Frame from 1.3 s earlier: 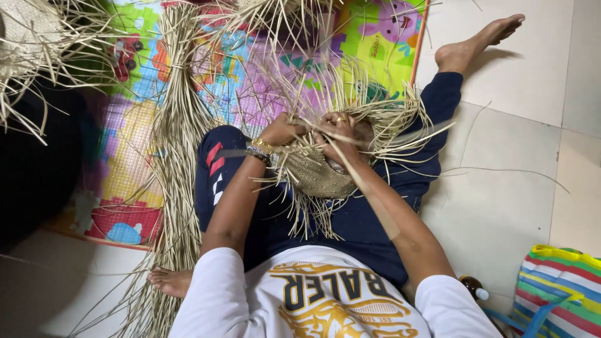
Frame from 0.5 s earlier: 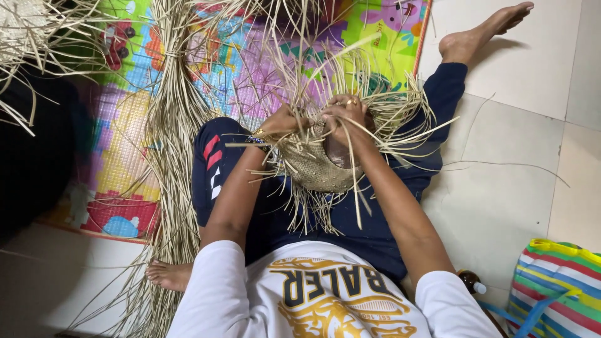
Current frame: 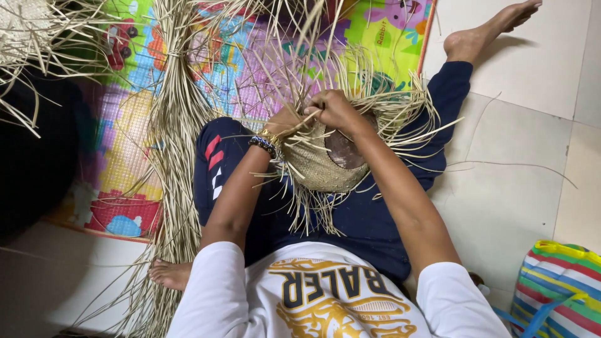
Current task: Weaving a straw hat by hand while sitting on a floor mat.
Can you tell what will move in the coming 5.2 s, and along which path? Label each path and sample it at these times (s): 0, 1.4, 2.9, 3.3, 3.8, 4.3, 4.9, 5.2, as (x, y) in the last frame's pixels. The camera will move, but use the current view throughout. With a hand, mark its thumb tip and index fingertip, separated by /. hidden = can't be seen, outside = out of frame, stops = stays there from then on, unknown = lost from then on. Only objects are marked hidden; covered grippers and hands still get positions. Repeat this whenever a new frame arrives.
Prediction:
left hand: (313, 119)/(308, 121) (316, 119)/(286, 107) (316, 116)/(304, 115) (315, 119)/(301, 127) (316, 119)/(311, 119) stops
right hand: (311, 105)/(314, 107) (321, 132)/(322, 128) (322, 110)/(325, 107) (326, 136)/(326, 129) (321, 102)/(328, 102) (331, 129)/(328, 118) (325, 107)/(324, 104) (327, 108)/(326, 107)

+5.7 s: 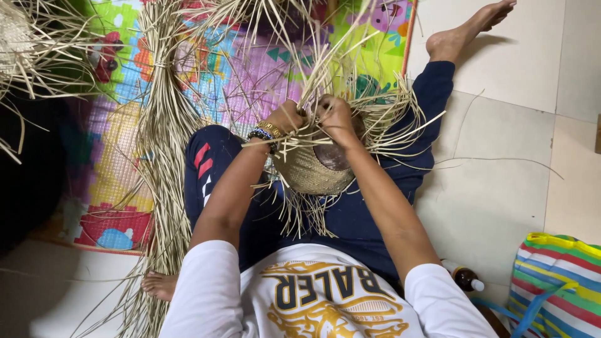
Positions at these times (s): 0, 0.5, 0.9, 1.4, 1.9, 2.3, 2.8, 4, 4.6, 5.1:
unfinished straw hat on a wooden form: (323, 150) (318, 153) (320, 153) (324, 152) (328, 156) (326, 160) stops
left hand: (304, 121)/(300, 126) (312, 127)/(296, 129) (307, 125)/(307, 118) (311, 125)/(302, 125) (316, 129)/(310, 118) (314, 134)/(314, 128) (316, 138)/(306, 129) (284, 151)/(282, 137) (275, 144)/(279, 150) (293, 150)/(277, 145)
right hand: (316, 106)/(317, 106) (327, 147)/(339, 146) (321, 118)/(318, 123) (380, 53)/(358, 52) (395, 128)/(397, 135) (321, 126)/(326, 131) (311, 139)/(294, 128) (286, 197)/(294, 202) (284, 191)/(286, 191) (283, 188)/(285, 191)

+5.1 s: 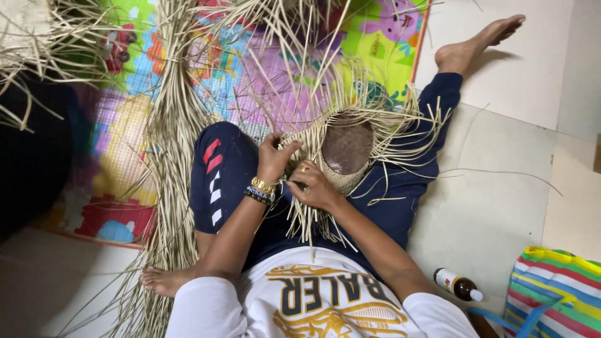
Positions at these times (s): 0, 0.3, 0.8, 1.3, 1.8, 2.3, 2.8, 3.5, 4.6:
left hand: (300, 143)/(285, 138) (296, 123)/(293, 136) (301, 133)/(297, 137) (296, 128)/(294, 128) (278, 137)/(275, 146) (283, 133)/(277, 145) (285, 136)/(279, 142) (283, 133)/(273, 144) (283, 137)/(280, 144)
right hand: (289, 180)/(291, 183) (292, 178)/(292, 179) (327, 139)/(324, 132) (290, 126)/(291, 124) (260, 161)/(255, 160) (312, 113)/(311, 113) (323, 110)/(325, 110) (301, 118)/(299, 119) (307, 124)/(318, 121)

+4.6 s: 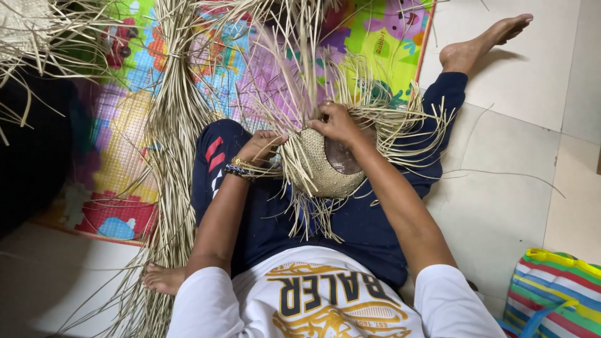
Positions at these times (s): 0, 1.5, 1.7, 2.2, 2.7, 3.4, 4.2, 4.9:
left hand: (285, 138)/(281, 145) (279, 137)/(284, 137) (288, 141)/(291, 135) (284, 138)/(286, 142) (287, 136)/(289, 140) (295, 136)/(298, 135) stops
right hand: (309, 125)/(320, 122) (287, 141)/(284, 141) (288, 134)/(291, 137) (295, 138)/(294, 144) (301, 131)/(305, 132) (299, 129)/(295, 130) (309, 140)/(302, 134) (311, 143)/(305, 136)

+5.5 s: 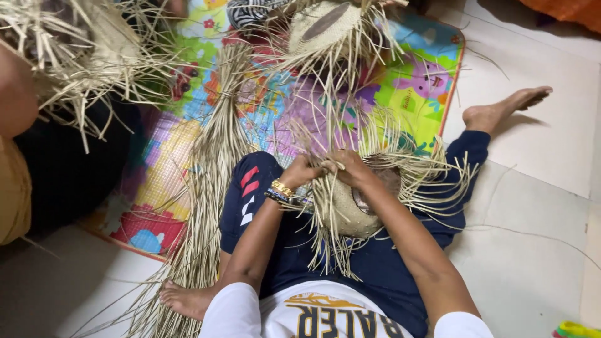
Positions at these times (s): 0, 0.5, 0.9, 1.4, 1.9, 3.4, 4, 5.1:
left hand: (322, 175)/(323, 172) (322, 168)/(320, 168) (330, 172)/(322, 176) (324, 171)/(323, 167) (328, 171)/(322, 164) (329, 173)/(326, 171) (334, 170)/(330, 170) (334, 168)/(327, 169)
right hand: (327, 166)/(327, 163) (331, 171)/(326, 172) (332, 166)/(330, 164) (337, 173)/(327, 174) (328, 167)/(335, 172) (330, 170)/(334, 172) (334, 165)/(335, 165) (337, 179)/(339, 176)

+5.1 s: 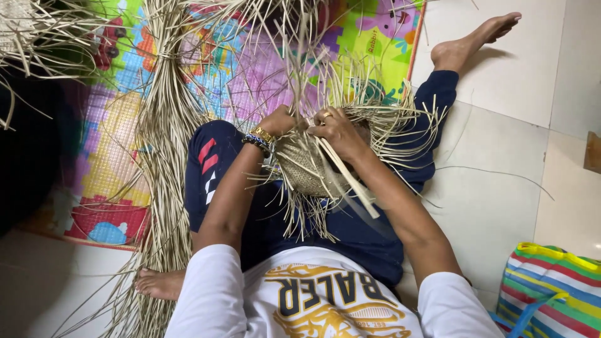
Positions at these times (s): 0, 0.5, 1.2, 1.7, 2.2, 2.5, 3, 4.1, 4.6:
left hand: (306, 125)/(299, 127) (306, 127)/(304, 128) (308, 126)/(302, 129) (306, 120)/(301, 120) (314, 125)/(308, 128) (305, 120)/(303, 123) (307, 114)/(310, 122) (309, 124)/(304, 122) (308, 127)/(303, 132)
right hand: (309, 136)/(312, 134) (305, 116)/(313, 121) (311, 120)/(313, 120) (317, 128)/(320, 127) (316, 113)/(320, 111) (319, 141)/(320, 135) (320, 112)/(324, 110) (323, 130)/(323, 125) (324, 120)/(326, 120)

